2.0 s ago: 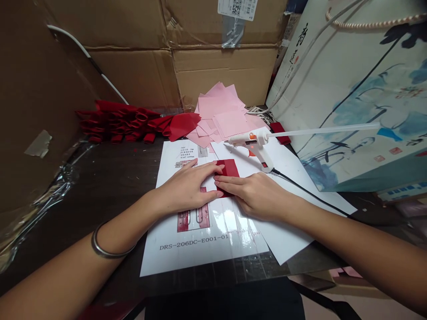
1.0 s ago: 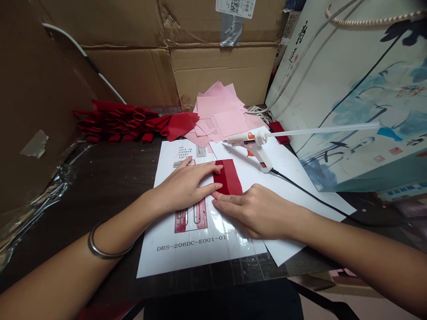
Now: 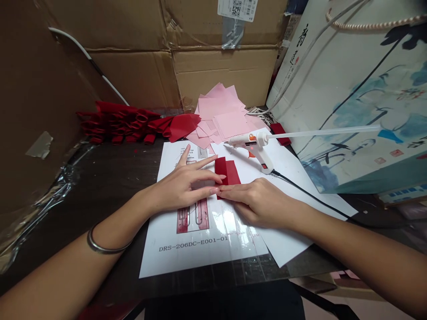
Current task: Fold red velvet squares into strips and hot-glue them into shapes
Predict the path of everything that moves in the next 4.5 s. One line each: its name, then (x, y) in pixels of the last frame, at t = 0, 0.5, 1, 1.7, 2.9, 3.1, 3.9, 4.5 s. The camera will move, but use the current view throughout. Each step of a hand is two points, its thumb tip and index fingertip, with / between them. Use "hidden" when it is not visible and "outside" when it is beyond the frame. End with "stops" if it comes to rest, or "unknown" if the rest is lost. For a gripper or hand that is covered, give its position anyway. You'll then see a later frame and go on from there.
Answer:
left hand: (217, 190)/(224, 184) (215, 178)/(221, 170) (221, 178)/(221, 163) (226, 186)/(224, 172) (228, 189)/(229, 171) stops
right hand: (236, 202)/(217, 200) (238, 202)/(216, 199) (238, 203)/(220, 202) (251, 154)/(263, 151) (260, 155)/(280, 164) stops

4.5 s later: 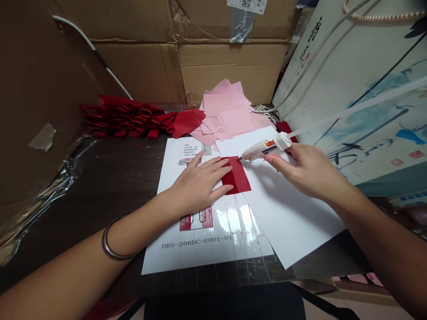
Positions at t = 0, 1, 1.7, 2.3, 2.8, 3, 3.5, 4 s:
white hot glue gun: (270, 147) (278, 147) (271, 150) (277, 156) (284, 164) stops
right hand: (265, 155)/(286, 165) (275, 153)/(290, 167) (267, 159)/(288, 169) (274, 167)/(286, 171) (286, 177)/(299, 182) (284, 178)/(296, 181) (282, 177)/(285, 179) (280, 177)/(287, 176)

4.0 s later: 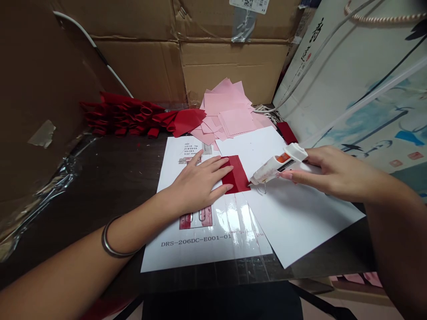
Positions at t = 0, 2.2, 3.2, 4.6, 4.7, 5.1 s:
white hot glue gun: (281, 164) (277, 161) (274, 148) stops
right hand: (279, 177)/(287, 176) (275, 172)/(277, 175) (269, 169)/(273, 177) (242, 171)/(232, 167) (242, 172)/(231, 165) (238, 175)/(228, 169)

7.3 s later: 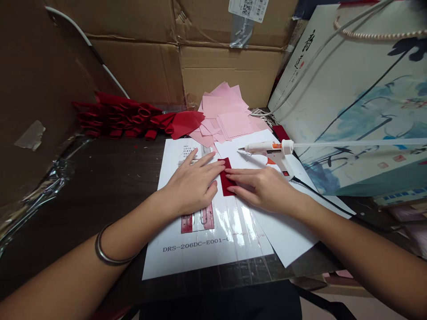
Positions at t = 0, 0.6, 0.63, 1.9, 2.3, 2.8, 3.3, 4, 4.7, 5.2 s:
red velvet piece: (227, 178) (227, 177) (227, 177) (226, 176) (230, 180) (238, 170) (241, 175) (250, 189) (242, 198) (239, 197)
left hand: (216, 181)/(226, 169) (219, 183)/(225, 169) (219, 182)/(225, 168) (220, 171)/(220, 157) (220, 162)/(220, 162) (231, 176)/(230, 162) (234, 182)/(248, 174) (245, 192)/(255, 192) (239, 183)/(246, 184) (248, 179)/(244, 183)
right hand: (233, 189)/(223, 181) (232, 216)/(228, 199) (232, 217)/(229, 200) (235, 203)/(227, 189) (237, 181)/(232, 170) (242, 180)/(236, 173) (248, 181)/(241, 174) (256, 193)/(255, 193) (252, 183)/(254, 185) (247, 178)/(249, 183)

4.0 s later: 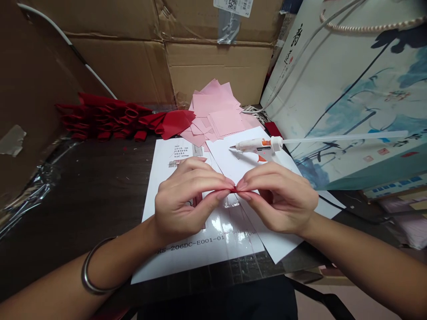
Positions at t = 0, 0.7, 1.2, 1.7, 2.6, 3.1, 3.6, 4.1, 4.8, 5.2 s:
red velvet piece: (234, 189) (227, 198) (226, 198) (228, 197) (224, 171) (226, 165) (227, 166) (228, 162) stops
left hand: (230, 192)/(239, 193) (225, 183)/(231, 184) (234, 179)/(231, 183) (235, 179)/(234, 183) (226, 174)/(223, 175) (222, 167)/(221, 167) (218, 166)/(220, 166) (210, 154)/(221, 164) (217, 169)/(217, 157) (220, 170)/(219, 160)
right hand: (241, 193)/(238, 193) (238, 182)/(239, 185) (233, 178)/(237, 183) (234, 176)/(238, 180) (242, 163)/(242, 166) (239, 164)/(235, 168) (238, 162)/(235, 169) (241, 159)/(242, 169) (238, 165)/(233, 161) (242, 160)/(236, 159)

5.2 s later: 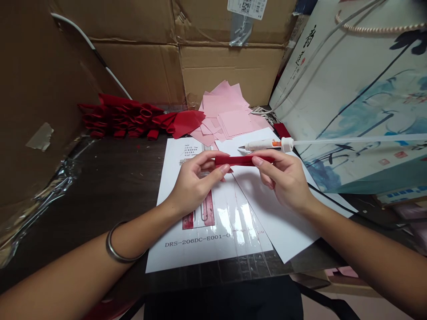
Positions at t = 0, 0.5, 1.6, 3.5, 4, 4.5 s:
red velvet piece: (241, 161) (227, 155) (237, 168) (235, 164) (234, 164) (230, 173)
white hot glue gun: (273, 146) (273, 146) (295, 152) hidden hidden (315, 157)
left hand: (232, 168)/(230, 158) (215, 152)/(214, 152) (229, 168)/(229, 163) (224, 171)/(233, 168) (224, 167)/(232, 166) (218, 160)/(221, 163)
right hand: (253, 159)/(246, 158) (285, 173)/(310, 193) (277, 166)/(276, 168) unknown

